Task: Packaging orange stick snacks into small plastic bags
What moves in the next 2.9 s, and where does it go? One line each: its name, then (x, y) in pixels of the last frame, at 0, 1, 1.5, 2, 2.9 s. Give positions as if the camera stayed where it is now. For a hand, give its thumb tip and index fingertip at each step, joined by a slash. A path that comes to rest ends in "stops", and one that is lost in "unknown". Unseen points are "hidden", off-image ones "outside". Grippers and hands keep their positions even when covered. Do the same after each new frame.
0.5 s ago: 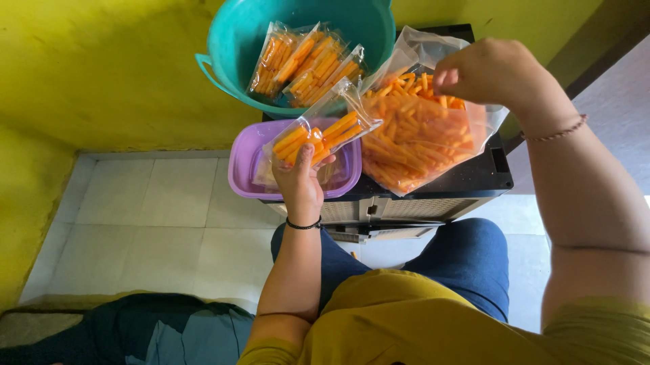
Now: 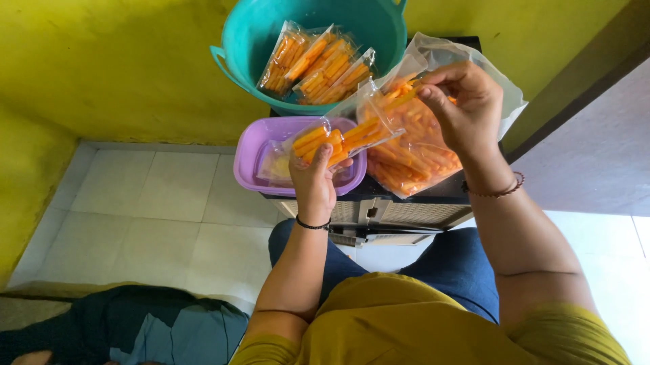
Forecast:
small clear plastic bag of orange sticks: (345, 133) (331, 132) (332, 129) (334, 134) (342, 134)
left hand: (326, 145)/(323, 130) (317, 142)/(306, 134) (312, 139)/(306, 132) (316, 146)/(305, 135) (325, 146)/(322, 134)
right hand: (418, 91)/(427, 86) (431, 75)/(426, 60) (454, 123)/(458, 117) (467, 121)/(466, 124) (450, 61)/(461, 52)

